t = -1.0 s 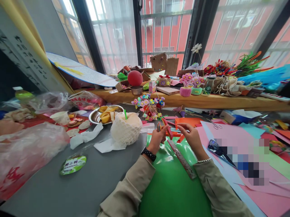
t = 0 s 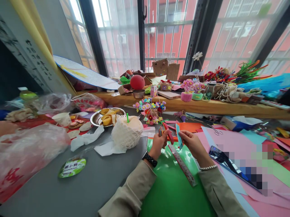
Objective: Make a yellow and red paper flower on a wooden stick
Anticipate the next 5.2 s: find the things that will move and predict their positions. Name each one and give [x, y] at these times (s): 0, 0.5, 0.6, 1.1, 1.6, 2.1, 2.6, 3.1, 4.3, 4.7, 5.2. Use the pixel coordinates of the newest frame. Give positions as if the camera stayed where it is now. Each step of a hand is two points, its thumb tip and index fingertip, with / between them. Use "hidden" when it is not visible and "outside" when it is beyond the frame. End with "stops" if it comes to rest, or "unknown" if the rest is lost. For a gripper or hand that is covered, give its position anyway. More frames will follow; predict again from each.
stack of folded colored paper strips: [164, 131] [170, 135] [170, 136] [171, 137] [172, 137] [173, 139] stops
folded light blue paper strip: [179, 135] [177, 139] [177, 139] [177, 139] [178, 142] [180, 144] [180, 145] [181, 145] hidden hidden hidden
left hand: [168, 130]/[165, 138] [176, 136]/[171, 143] [176, 137]/[172, 143] [177, 138]/[172, 144] [177, 139]/[172, 146] [179, 142]/[175, 147] [179, 142]/[173, 147] [179, 142]/[172, 148] [182, 143]/[176, 148] [181, 143]/[174, 147] [180, 143]/[179, 146]
right hand: [180, 133]/[178, 133] [177, 135]/[178, 135] [177, 135]/[178, 135] [177, 135]/[175, 136] [178, 134]/[179, 138] [181, 136]/[176, 128] [180, 136]/[177, 129] [180, 136]/[176, 129] [179, 135]/[174, 135] [176, 138]/[173, 140] [179, 138]/[173, 138]

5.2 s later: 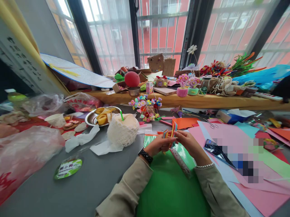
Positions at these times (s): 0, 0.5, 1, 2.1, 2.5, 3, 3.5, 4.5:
stack of folded colored paper strips: [170, 134] [170, 134] [170, 133] [173, 138] [173, 137] [169, 141] [169, 140] [170, 138]
left hand: [175, 138]/[175, 142] [174, 137]/[173, 140] [175, 139]/[173, 141] [177, 147]/[175, 154] [175, 138]/[178, 144] [171, 131]/[175, 136] [173, 134]/[175, 142] [177, 140]/[175, 144]
right hand: [174, 133]/[168, 134] [173, 138]/[167, 134] [171, 142]/[166, 134] [179, 136]/[176, 136] [180, 131]/[179, 131] [174, 136]/[172, 136] [173, 136]/[169, 136] [174, 135]/[172, 134]

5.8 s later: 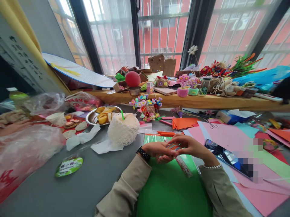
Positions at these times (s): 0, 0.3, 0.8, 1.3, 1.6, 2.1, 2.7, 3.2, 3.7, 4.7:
stack of folded colored paper strips: [173, 146] [172, 146] [173, 141] [171, 139] [171, 140] [171, 140] [171, 139] stops
left hand: [177, 152]/[174, 157] [176, 146]/[175, 153] [177, 146]/[171, 151] [173, 134]/[174, 144] [173, 134]/[175, 143] [174, 135]/[175, 144] [175, 135]/[175, 144] [175, 136]/[177, 144] [177, 139]/[176, 143] [169, 142]/[170, 139]
right hand: [176, 155]/[168, 144] [174, 144]/[170, 142] [176, 144]/[172, 137] [174, 136]/[174, 136] [175, 137]/[173, 135] [175, 136]/[174, 136] [176, 132]/[176, 137] [175, 132]/[172, 134] [172, 133]/[177, 138] [173, 141]/[172, 136]

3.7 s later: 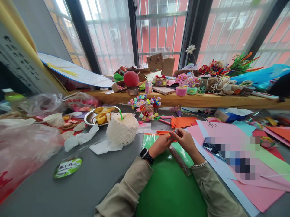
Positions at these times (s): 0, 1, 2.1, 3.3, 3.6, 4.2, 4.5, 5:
stack of folded colored paper strips: [173, 135] [171, 137] [167, 142] [163, 142] [163, 142] [164, 140] [166, 138] [171, 127]
left hand: [176, 138]/[174, 142] [168, 141]/[169, 138] [163, 144]/[164, 141] [157, 141]/[159, 140] [161, 146]/[162, 141] [159, 141]/[162, 141] [160, 138]/[164, 139] [176, 131]/[178, 129]
right hand: [171, 132]/[175, 137] [172, 140]/[171, 136] [167, 146]/[166, 140] [166, 144]/[164, 141] [166, 144]/[164, 142] [167, 143]/[166, 142] [167, 141]/[165, 140] [177, 133]/[176, 141]

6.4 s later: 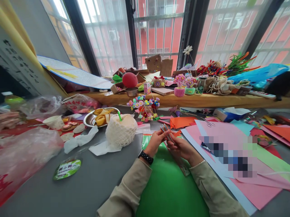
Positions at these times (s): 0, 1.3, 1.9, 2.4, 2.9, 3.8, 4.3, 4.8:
stack of folded colored paper strips: [166, 132] [163, 132] [163, 132] [172, 142] [174, 139] [174, 134] [174, 139] [174, 141]
left hand: [170, 132]/[172, 131] [167, 129]/[174, 135] [168, 129]/[175, 137] [174, 137]/[175, 146] [178, 139]/[178, 146] [173, 135]/[174, 142] [173, 133]/[176, 143] [171, 133]/[176, 142]
right hand: [170, 135]/[168, 140] [169, 136]/[169, 145] [167, 137]/[165, 145] [178, 133]/[168, 134] [176, 133]/[170, 136] [175, 131]/[169, 132] [176, 130]/[170, 133] [177, 130]/[170, 133]

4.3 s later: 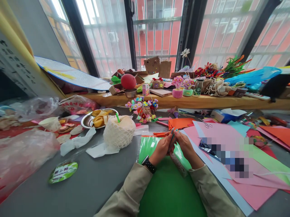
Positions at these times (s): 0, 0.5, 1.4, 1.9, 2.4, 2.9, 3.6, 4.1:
stack of folded colored paper strips: [172, 141] [172, 142] [172, 139] [173, 137] [180, 138] [178, 138] stops
left hand: [171, 134]/[174, 145] [170, 134]/[175, 144] [169, 134]/[171, 142] [171, 136]/[173, 144] [176, 139]/[175, 151] [175, 139]/[176, 149] [174, 137]/[176, 149] [177, 141]/[174, 150]

